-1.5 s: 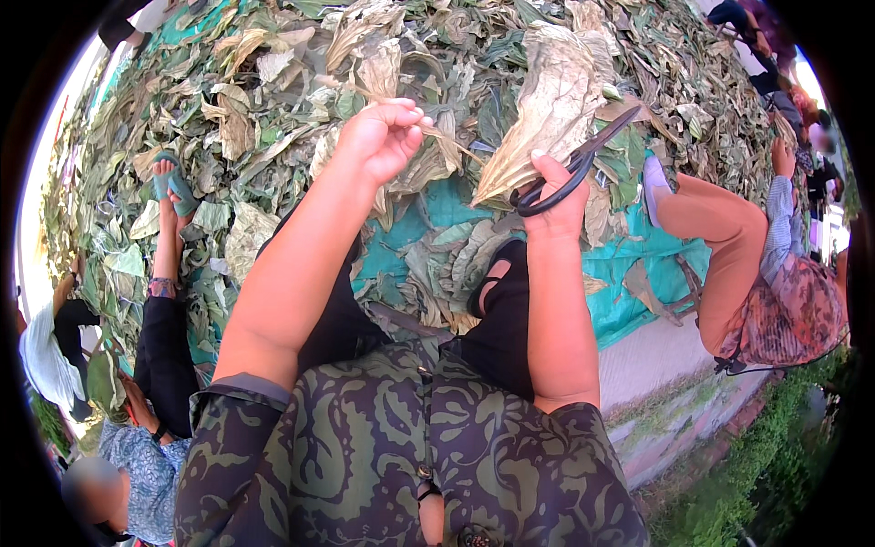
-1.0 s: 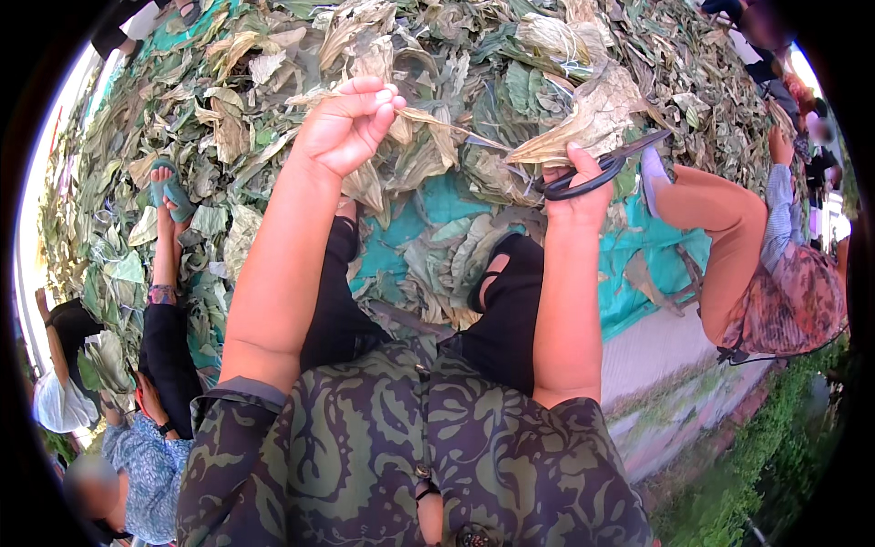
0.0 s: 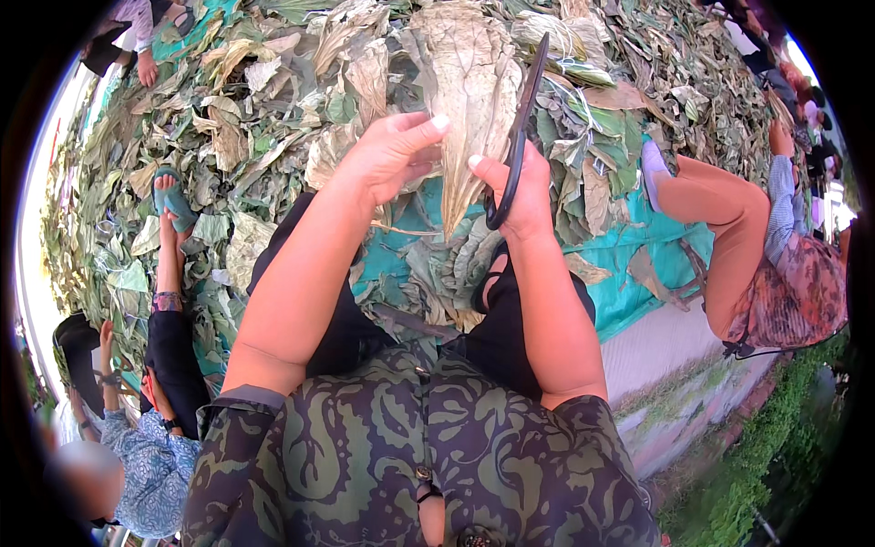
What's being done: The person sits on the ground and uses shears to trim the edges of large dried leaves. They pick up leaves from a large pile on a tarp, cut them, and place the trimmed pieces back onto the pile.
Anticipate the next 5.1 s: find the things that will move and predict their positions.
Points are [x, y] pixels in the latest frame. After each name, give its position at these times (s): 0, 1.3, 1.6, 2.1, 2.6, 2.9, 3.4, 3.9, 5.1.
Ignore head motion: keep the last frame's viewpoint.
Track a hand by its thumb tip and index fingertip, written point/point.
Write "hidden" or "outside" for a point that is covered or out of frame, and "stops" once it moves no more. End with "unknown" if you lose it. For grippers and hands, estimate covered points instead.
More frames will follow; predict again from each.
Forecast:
large black shears: [518, 144] [479, 158] [478, 160] [506, 159] [497, 180] [513, 199] [492, 156] [510, 154] [499, 178]
long tan dried leaf: [468, 96] [375, 77] [370, 65] [382, 80] [373, 83] [301, 76] [392, 89] [414, 84] [404, 82]
left hand: [446, 122]/[429, 112] [386, 93]/[384, 83] [391, 94]/[385, 82] [393, 86]/[398, 78] [390, 89]/[395, 90] [323, 81]/[328, 78] [399, 97]/[399, 80] [422, 115]/[420, 96] [399, 112]/[397, 86]
right hand: [479, 156]/[486, 137] [445, 188]/[462, 176] [445, 191]/[462, 179] [478, 176]/[491, 177] [460, 208]/[475, 195] [476, 224]/[488, 211] [459, 171]/[473, 171] [477, 161]/[485, 167] [477, 198]/[490, 186]

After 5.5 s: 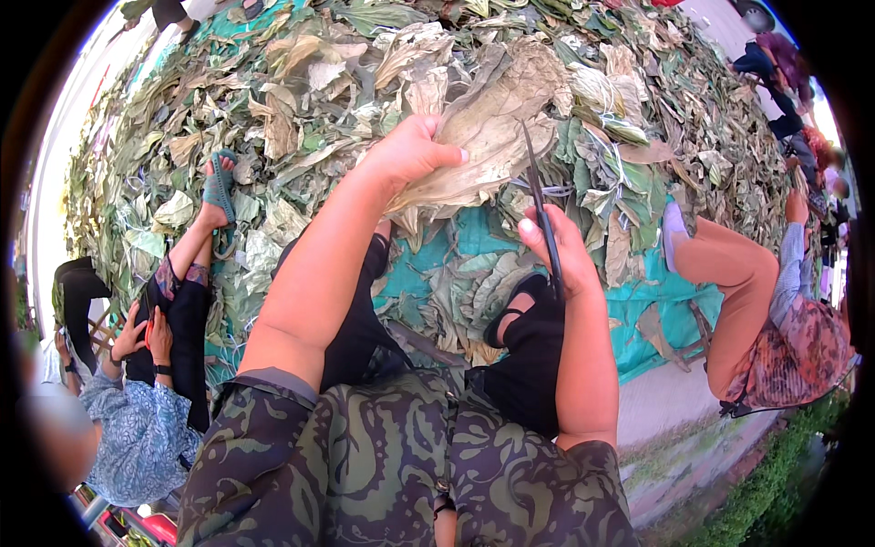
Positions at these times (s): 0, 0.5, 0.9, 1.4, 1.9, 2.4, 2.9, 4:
large black shears: [541, 215] [543, 209] [542, 214] [542, 211] [535, 207] [522, 215] [511, 204] [519, 175]
long tan dried leaf: [488, 126] [478, 121] [489, 135] [484, 136] [469, 163] [442, 182] [434, 193] [452, 126]
left hand: [467, 158]/[472, 139] [464, 137]/[467, 123] [471, 157]/[478, 148] [465, 130]/[472, 122] [457, 129]/[462, 136] [450, 147]/[446, 155] [452, 163]/[447, 167] [434, 100]/[432, 98]
right hand: [521, 222]/[529, 221] [525, 219]/[538, 232] [524, 228]/[536, 226] [525, 226]/[548, 239] [515, 232]/[543, 233] [502, 235]/[534, 230] [492, 219]/[528, 222] [507, 171]/[491, 180]

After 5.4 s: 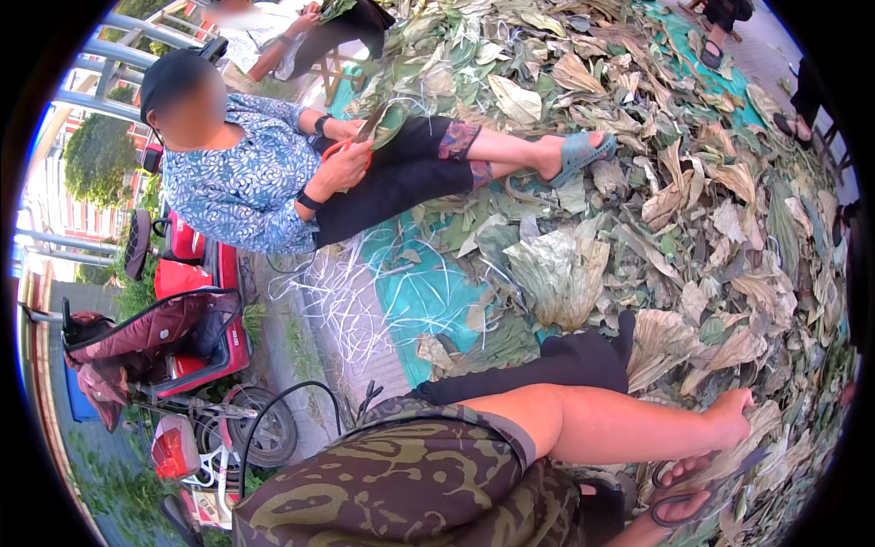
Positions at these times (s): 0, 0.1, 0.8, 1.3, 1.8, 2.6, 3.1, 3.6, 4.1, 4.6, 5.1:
large black shears: [704, 481] [704, 481] [702, 487] [685, 500] [665, 525] [664, 529] [665, 527] [667, 524] stops
long tan dried leaf: [736, 444] [735, 445] [743, 406] [720, 417] [694, 445] [692, 452] [690, 450] [688, 448] [690, 439] [690, 441] [686, 445]
left hand: [746, 427]/[745, 415] [746, 425]/[745, 413] [749, 406]/[744, 392] [661, 467]/[662, 461] [577, 454]/[585, 447] [568, 460]/[575, 456] [565, 460]/[575, 454] [561, 463]/[574, 458] [561, 458]/[574, 457] [559, 463]/[572, 461] [563, 460]/[575, 454]
right hand: [704, 488]/[702, 457] [704, 487]/[702, 459] [694, 478]/[699, 475] [682, 487]/[683, 485] [664, 511]/[661, 513] [662, 516]/[658, 519] [663, 513]/[661, 514] [660, 511]/[657, 513] [667, 502]/[664, 504] stops

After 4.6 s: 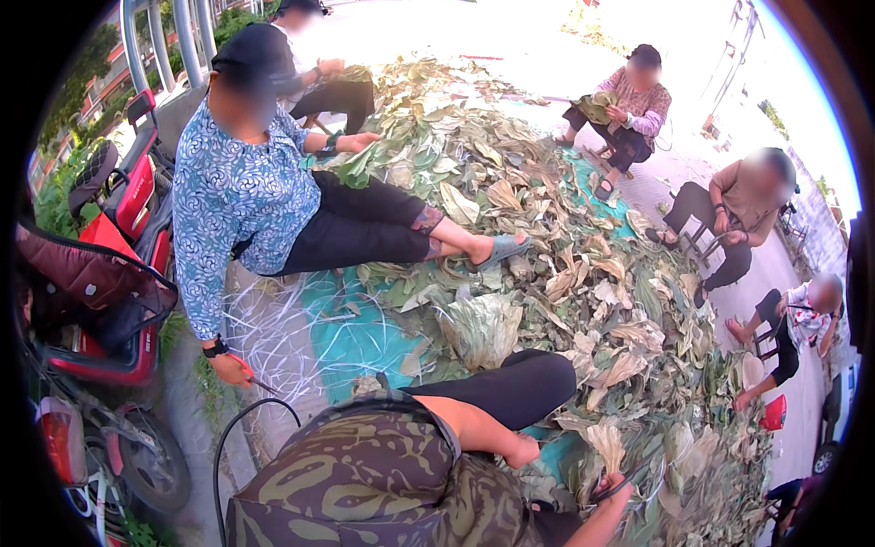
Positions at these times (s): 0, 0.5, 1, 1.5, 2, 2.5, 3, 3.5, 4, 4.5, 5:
large black shears: [622, 484] [620, 485] [622, 489] [576, 478] [573, 479] [579, 493] [624, 487] [632, 421] [635, 447] [650, 454] [648, 462]
long tan dried leaf: [606, 444] [604, 448] [612, 448] [607, 410] stops
left hand: [514, 464]/[522, 463] [512, 466]/[519, 462] [509, 467]/[515, 466] [509, 466]/[516, 463] [509, 467]/[518, 464] [533, 485]/[538, 479] [553, 500]/[557, 494] [555, 470]/[566, 468] [575, 471]/[576, 467] [576, 491]/[574, 487] [618, 479]/[608, 486]
right hand: [612, 475]/[612, 478] [612, 474]/[612, 477] [614, 476]/[612, 478] [571, 485]/[583, 482] [566, 490]/[581, 486] [579, 497]/[587, 495] [614, 478]/[613, 483] [621, 431]/[624, 439] [621, 461]/[623, 470] [636, 463]/[633, 472] [636, 466]/[630, 478]

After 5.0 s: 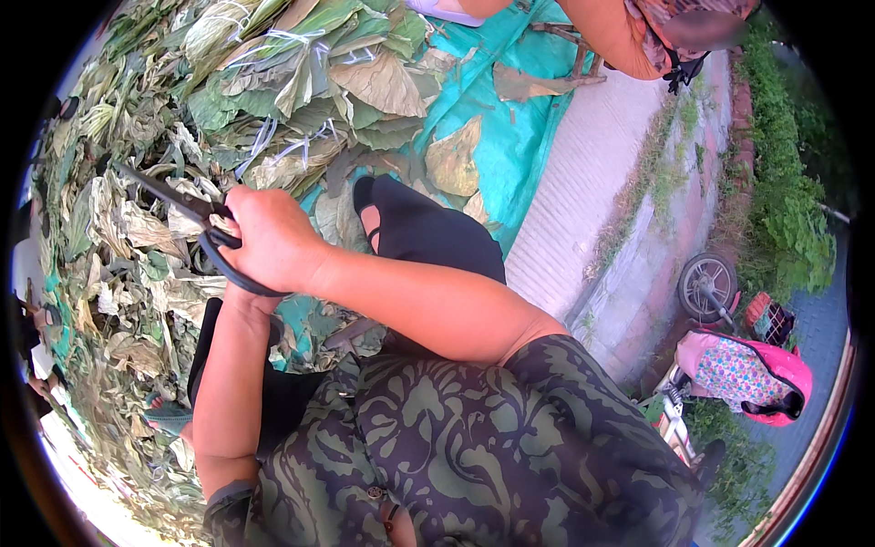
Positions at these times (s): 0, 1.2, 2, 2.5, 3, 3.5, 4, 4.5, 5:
large black shears: [201, 219] [461, 157] [446, 155] [444, 162] [450, 155] [439, 101] [148, 194] [190, 133] [210, 142]
broad pale yellow dried leaf: [455, 157] [455, 157] [455, 157] [455, 157] [468, 158] [384, 140] [195, 294] [136, 242] [143, 232]
left hand: [264, 211]/[284, 203] [222, 233]/[232, 222] [249, 228]/[256, 220] [249, 235]/[256, 227] [256, 224]/[263, 222] [274, 240]/[263, 208] [215, 282]/[196, 242] [129, 263]/[131, 227] [151, 243]/[143, 222]
right hand: [221, 243]/[247, 228] [443, 165]/[446, 169] [444, 172]/[459, 170] [429, 176]/[453, 173] [448, 171]/[461, 168] [428, 143]/[429, 119] [188, 262]/[178, 217] [180, 188]/[182, 160] [180, 205]/[180, 151]

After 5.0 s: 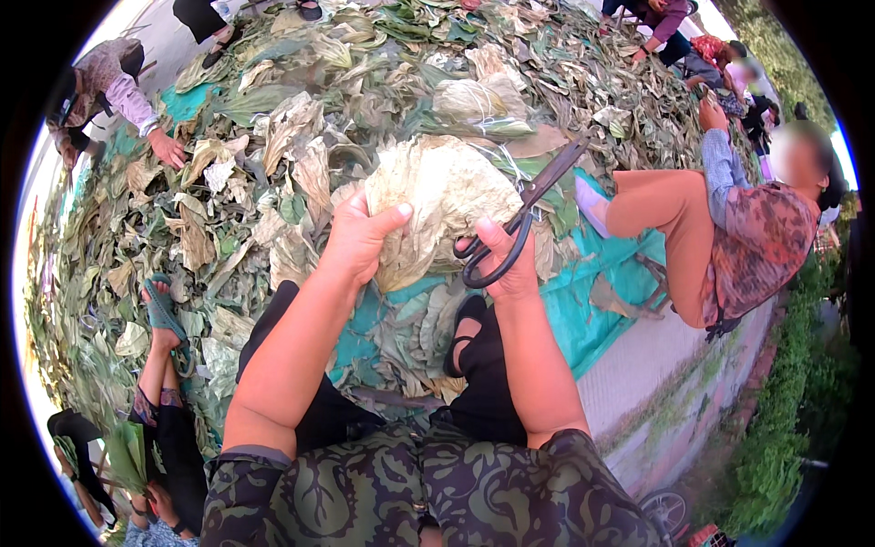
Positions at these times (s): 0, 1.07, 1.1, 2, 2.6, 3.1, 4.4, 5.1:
large black shears: [524, 215] [520, 210] [525, 208] [439, 233] [438, 235] [444, 227] [465, 224] [477, 219]
broad pale yellow dried leaf: [435, 202] [426, 213] [428, 210] [376, 164] [378, 173] [389, 180] [379, 175] [386, 179]
left hand: [410, 209]/[403, 188] [419, 238]/[418, 203] [418, 236]/[416, 201] [372, 184]/[385, 171] [378, 191]/[389, 177] [389, 200]/[400, 188] [370, 215]/[373, 188] [389, 210]/[391, 183]
right hand: [481, 223]/[484, 190] [473, 220]/[486, 196] [474, 220]/[487, 197] [415, 252]/[432, 241] [418, 250]/[426, 245] [429, 239]/[432, 249] [458, 230]/[455, 250] [480, 214]/[466, 236]

